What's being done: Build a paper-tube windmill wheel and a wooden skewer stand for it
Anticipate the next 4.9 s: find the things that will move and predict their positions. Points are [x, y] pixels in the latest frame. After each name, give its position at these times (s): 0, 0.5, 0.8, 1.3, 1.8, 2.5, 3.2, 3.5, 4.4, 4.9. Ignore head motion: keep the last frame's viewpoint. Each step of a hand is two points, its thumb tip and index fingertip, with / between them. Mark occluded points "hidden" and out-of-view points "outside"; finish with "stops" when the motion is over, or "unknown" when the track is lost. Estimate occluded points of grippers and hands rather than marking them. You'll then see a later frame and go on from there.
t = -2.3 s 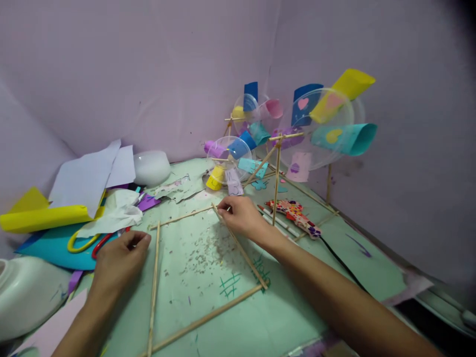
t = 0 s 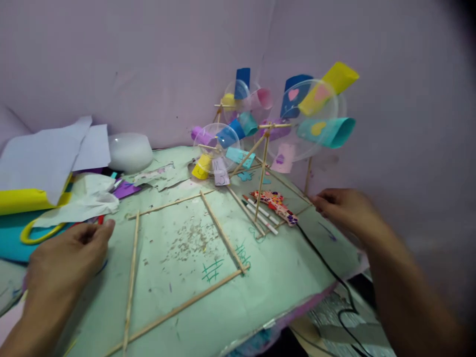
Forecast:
floral-patterned hot glue gun: [275, 204] [273, 201] [292, 194] [312, 254] [292, 263] [293, 264] [288, 264] [286, 265] [284, 266] [283, 267]
left hand: [114, 222]/[106, 235] [117, 227]/[114, 235] [116, 228]/[113, 235] [206, 221]/[199, 235] [232, 228]/[216, 243] [225, 231]/[213, 235] [228, 232]/[222, 233] stops
right hand: [312, 198]/[314, 208] [274, 209]/[284, 214] [288, 207]/[296, 210] [310, 273]/[295, 262] [295, 283]/[277, 270] [295, 285]/[277, 273] [292, 286]/[275, 273] [293, 287]/[280, 277] [292, 290]/[280, 281] [290, 287]/[281, 281]

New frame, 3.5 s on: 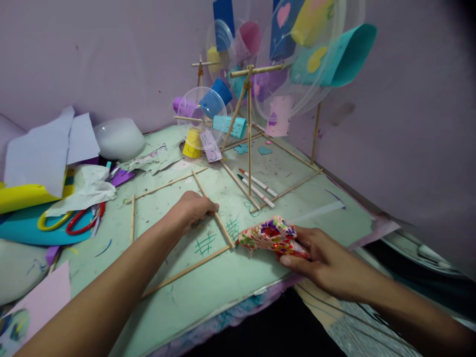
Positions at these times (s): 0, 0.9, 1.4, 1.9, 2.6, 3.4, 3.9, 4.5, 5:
floral-patterned hot glue gun: [271, 238] [269, 240] [269, 240] [271, 238] [261, 255] [170, 316] [162, 317] [139, 317] [143, 312]
wooden skewer: [132, 238] [132, 238] [132, 238] [132, 238] [132, 238] [132, 238] [115, 269] [114, 269] [113, 264]
left hand: [219, 208]/[210, 211] [219, 209]/[209, 213] [220, 208]/[210, 213] [222, 207]/[211, 213] [121, 215]/[103, 241] [127, 240]/[115, 265] [136, 241]/[128, 260] [131, 246]/[122, 261] [126, 243]/[119, 260]
right hand: [281, 258]/[269, 249] [280, 262]/[269, 253] [280, 259]/[272, 253] [279, 259]/[269, 253] [280, 277]/[279, 295] [185, 334]/[189, 302] [182, 331]/[184, 292] [158, 331]/[167, 285] [164, 326]/[171, 283]

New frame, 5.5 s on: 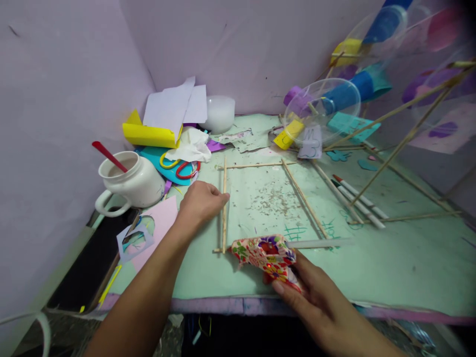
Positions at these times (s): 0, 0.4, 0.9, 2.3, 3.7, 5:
floral-patterned hot glue gun: [266, 257] [266, 258] [271, 259] [301, 120] [305, 134] [313, 132]
left hand: [227, 196]/[221, 205] [227, 195]/[221, 205] [229, 194]/[224, 204] [234, 180]/[224, 193] [219, 169]/[220, 167] [222, 163]/[220, 168]
right hand: [277, 279]/[266, 247] [277, 281]/[266, 247] [281, 283]/[270, 248] [300, 133]/[294, 128] [297, 155]/[299, 151] [301, 157]/[299, 149]

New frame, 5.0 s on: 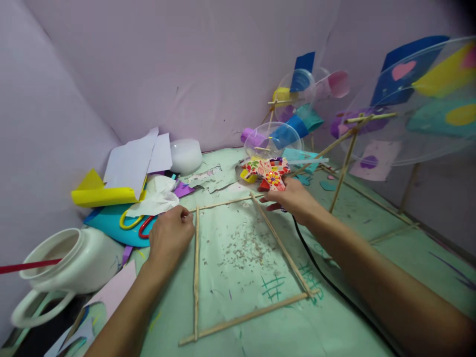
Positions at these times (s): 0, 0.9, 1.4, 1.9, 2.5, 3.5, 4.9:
floral-patterned hot glue gun: [269, 173] [272, 175] [265, 184] [265, 183] [229, 190] [215, 198] [215, 200]
wooden skewer: [251, 316] [233, 322] [233, 325] [222, 331] [252, 319] stops
left hand: [189, 215]/[189, 219] [283, 324]/[291, 316] [279, 328]/[290, 318] [288, 311]/[287, 314] [200, 222]/[195, 233] [196, 224]/[196, 232] [194, 224]/[196, 231]
right hand: [265, 198]/[262, 188] [276, 201]/[273, 195] [264, 206]/[263, 198] [266, 206]/[265, 198] [230, 205]/[229, 199] [218, 213]/[217, 208] [216, 212]/[215, 209]

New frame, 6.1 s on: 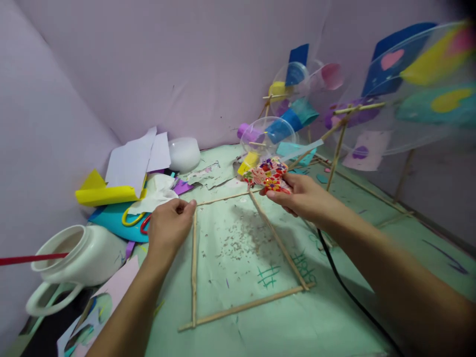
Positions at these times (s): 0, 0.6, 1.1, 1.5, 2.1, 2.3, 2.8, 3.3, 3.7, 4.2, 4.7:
floral-patterned hot glue gun: [271, 176] [273, 183] [273, 187] [272, 187] [272, 187] [272, 188] [272, 187] [273, 188] [281, 188] [405, 227] [344, 194]
left hand: [197, 202]/[193, 213] [264, 202]/[252, 208] [261, 206]/[256, 213] [260, 207]/[256, 214] [261, 207]/[257, 214] [261, 207]/[256, 214] [261, 206]/[256, 214] [264, 207]/[258, 214] [243, 200]/[240, 206] [168, 228]/[163, 228] [172, 231]/[165, 228]
right hand: [265, 192]/[262, 187] [271, 197]/[271, 188] [274, 201]/[272, 191] [269, 199]/[268, 189] [267, 196]/[268, 191] [268, 197]/[269, 191] [272, 201]/[271, 190] [273, 201]/[271, 192] [278, 201]/[275, 196] [411, 245]/[409, 256] [346, 201]/[346, 203]

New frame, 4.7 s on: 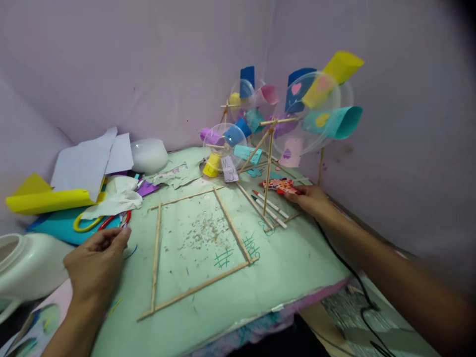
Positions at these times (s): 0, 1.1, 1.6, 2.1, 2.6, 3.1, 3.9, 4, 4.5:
left hand: [131, 232]/[123, 230] [147, 303]/[145, 314] [148, 236]/[141, 250] [158, 234]/[155, 243] [160, 234]/[154, 243] [152, 222]/[145, 239] [159, 209]/[155, 208] stops
right hand: [284, 193]/[286, 195] [259, 266]/[250, 264] [234, 212]/[233, 215] [226, 211]/[229, 215] [228, 211]/[229, 214] [228, 199]/[231, 205] [216, 190]/[220, 189] stops

